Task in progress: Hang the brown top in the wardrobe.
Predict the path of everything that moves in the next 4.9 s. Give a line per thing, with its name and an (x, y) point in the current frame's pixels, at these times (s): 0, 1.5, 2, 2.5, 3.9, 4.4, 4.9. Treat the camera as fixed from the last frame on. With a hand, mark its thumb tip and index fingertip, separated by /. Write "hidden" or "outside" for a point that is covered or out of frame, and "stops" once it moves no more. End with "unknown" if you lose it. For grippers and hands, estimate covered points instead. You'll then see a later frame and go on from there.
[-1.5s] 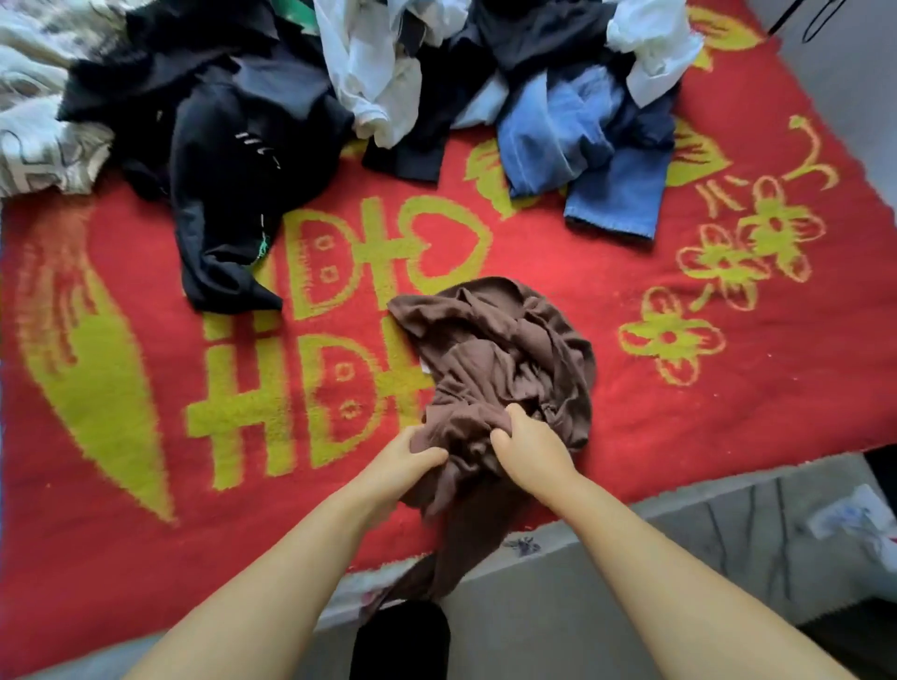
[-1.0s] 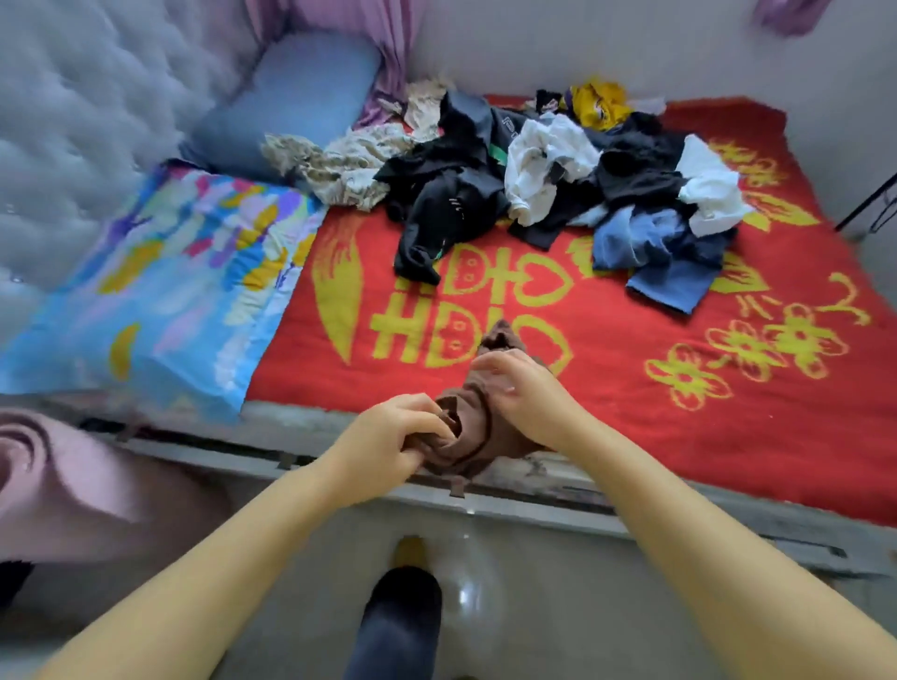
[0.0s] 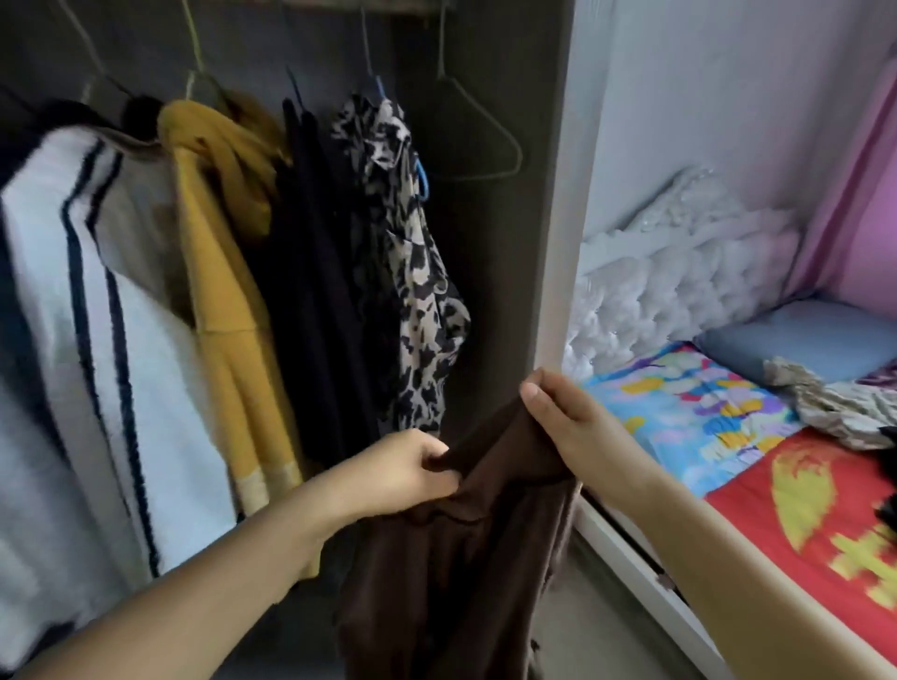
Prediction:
brown top: (455, 561) (360, 401) (351, 456) (340, 519) (476, 548) (551, 469) (589, 348)
green clothes hanger: (455, 112) (443, 93) (480, 233) (379, 261) (460, 383) (504, 238) (492, 107)
left hand: (467, 479)/(455, 493) (333, 284)/(345, 296) unknown
right hand: (517, 379)/(522, 404) (459, 199)/(451, 197) (547, 247)/(505, 268) (484, 283)/(486, 359) (459, 389)/(484, 430) (562, 372)/(571, 334) (631, 177)/(593, 185)

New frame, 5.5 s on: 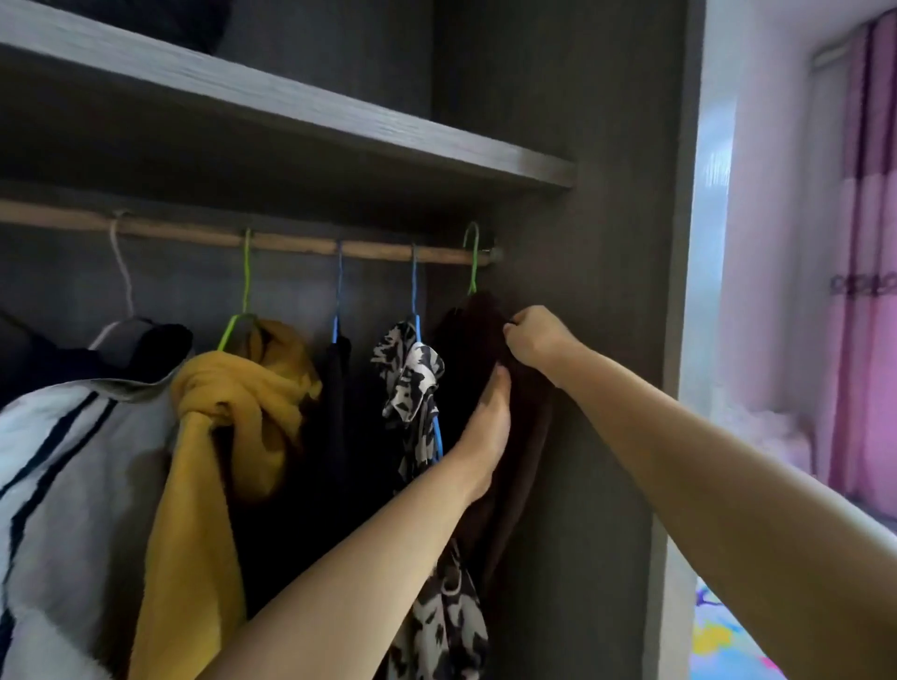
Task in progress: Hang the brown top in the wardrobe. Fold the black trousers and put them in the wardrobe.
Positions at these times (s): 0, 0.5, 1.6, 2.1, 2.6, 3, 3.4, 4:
brown top: (498, 421) (511, 539) hidden hidden hidden hidden hidden hidden
green clothes hanger: (472, 280) (467, 303) hidden hidden hidden hidden hidden hidden
left hand: (502, 365)/(510, 372) (500, 465)/(501, 456) unknown
right hand: (506, 328)/(505, 338) (524, 415)/(532, 361) unknown

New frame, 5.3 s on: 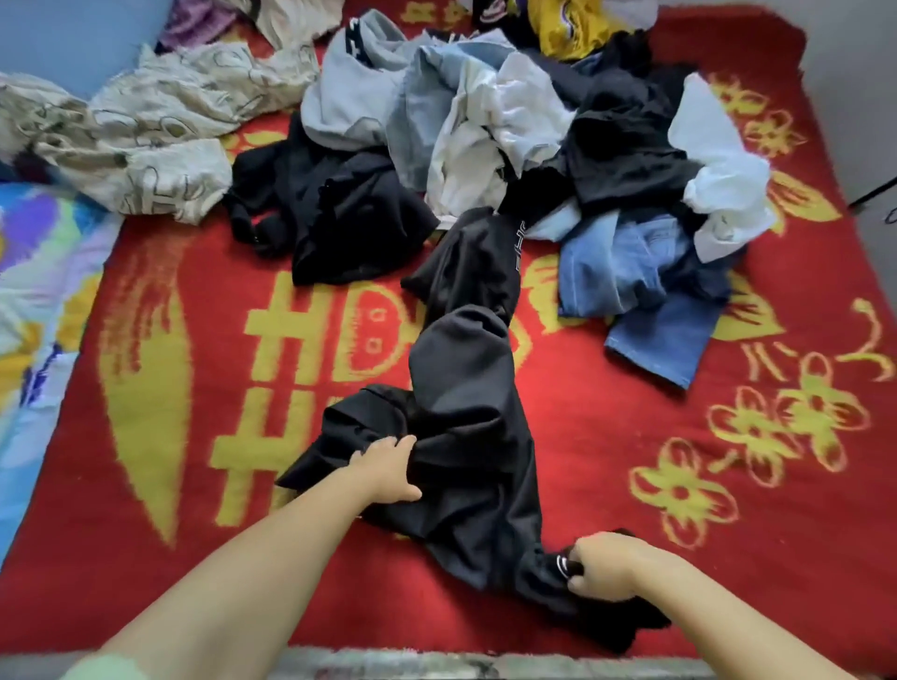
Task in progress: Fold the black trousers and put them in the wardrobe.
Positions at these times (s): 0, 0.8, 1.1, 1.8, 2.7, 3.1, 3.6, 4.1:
black printed sweatshirt: (462, 449) (421, 404) (417, 485) (420, 504) (447, 367) (475, 282) (544, 226) (401, 235)
left hand: (419, 490)/(410, 435) (208, 362)/(229, 369) (210, 493)/(212, 490) (394, 391)/(399, 390) (94, 33)/outside unknown
right hand: (572, 576)/(584, 574) (660, 455)/(657, 456) (584, 518)/(575, 502) (503, 444)/(509, 445) (577, 279)/(603, 279) unknown

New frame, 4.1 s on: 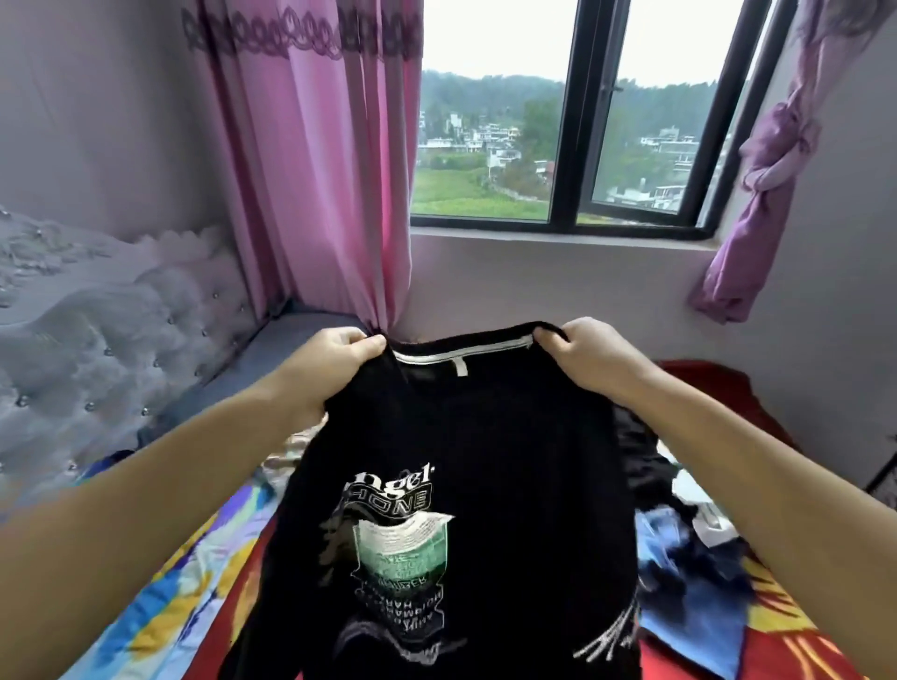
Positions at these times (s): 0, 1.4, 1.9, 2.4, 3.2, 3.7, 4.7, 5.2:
black printed sweatshirt: (462, 512) (373, 491) (392, 498) (410, 474) (457, 503) (397, 658) (417, 662) (433, 666)
left hand: (387, 341)/(384, 360) (451, 328)/(449, 326) (378, 314)/(363, 310) (328, 301)/(320, 300) (321, 507)/(324, 499) outside outside outside
right hand: (532, 329)/(564, 367) (464, 527)/(460, 542) (477, 487)/(479, 505) (606, 507)/(613, 520) (638, 569)/(612, 529) outside outside outside

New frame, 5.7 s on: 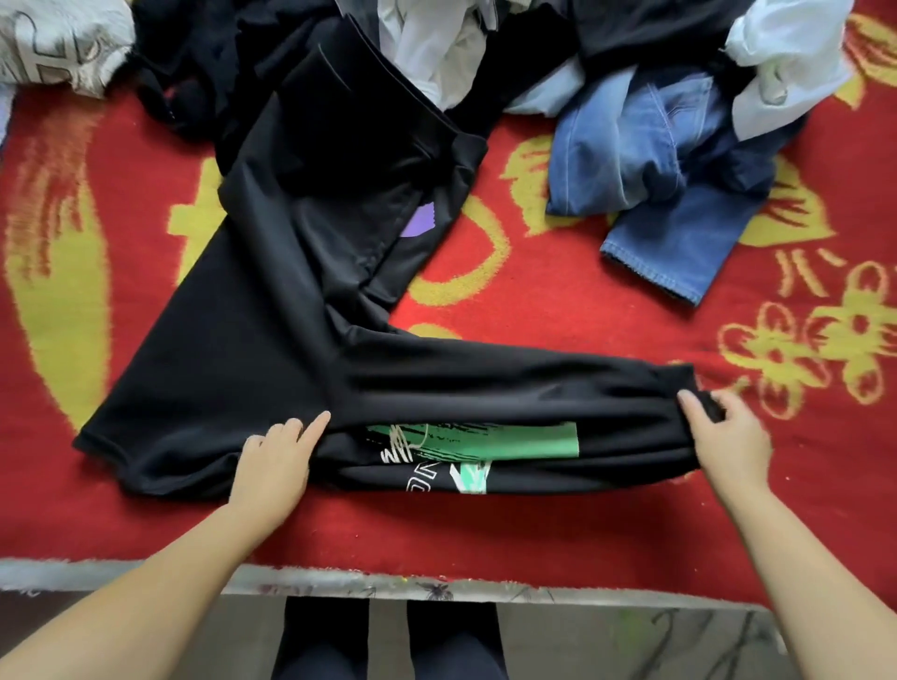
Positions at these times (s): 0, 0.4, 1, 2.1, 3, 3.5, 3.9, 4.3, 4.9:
black printed sweatshirt: (322, 322) (315, 336) (291, 299) (250, 347) (305, 381) (345, 362) (280, 443) (322, 380) (334, 381)
left hand: (286, 483)/(311, 423) (317, 548)/(319, 468) (213, 422)/(209, 405) (96, 496)/(116, 497) (238, 396)/(244, 360) (227, 463)/(288, 422) (133, 468)/(151, 470) (295, 333)/(295, 291) (257, 352)/(257, 306)
right hand: (681, 394)/(694, 401) (624, 426)/(627, 428) (371, 233)/(406, 222) (271, 449)/(287, 444) (359, 457)/(350, 398) (415, 482)/(373, 427) (365, 471)/(344, 452) (330, 347)/(340, 305) (420, 338)/(439, 301)

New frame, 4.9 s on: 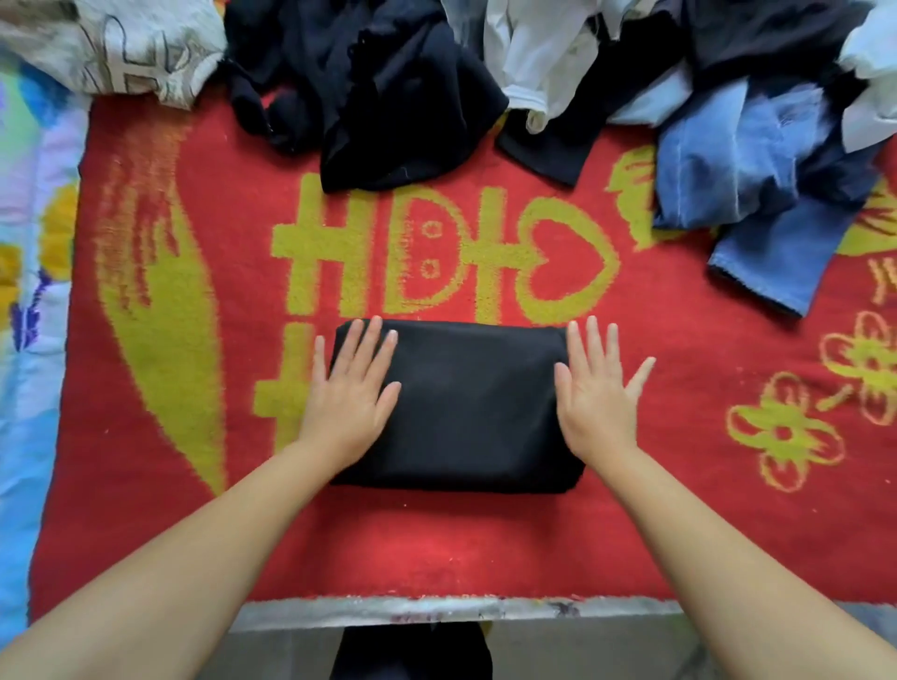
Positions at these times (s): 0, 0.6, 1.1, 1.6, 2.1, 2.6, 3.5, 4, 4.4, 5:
black printed sweatshirt: (460, 407) (460, 407) (460, 407) (460, 392) (419, 421) outside outside outside outside outside
left hand: (394, 383)/(385, 334) (387, 397)/(369, 349) (326, 474)/(293, 433) (383, 447)/(426, 395) (307, 474)/(367, 397) outside outside outside outside outside
right hand: (560, 364)/(574, 324) (536, 400)/(554, 349) (525, 485)/(541, 433) (520, 459)/(493, 389) (518, 457)/(458, 385) outside outside outside outside outside

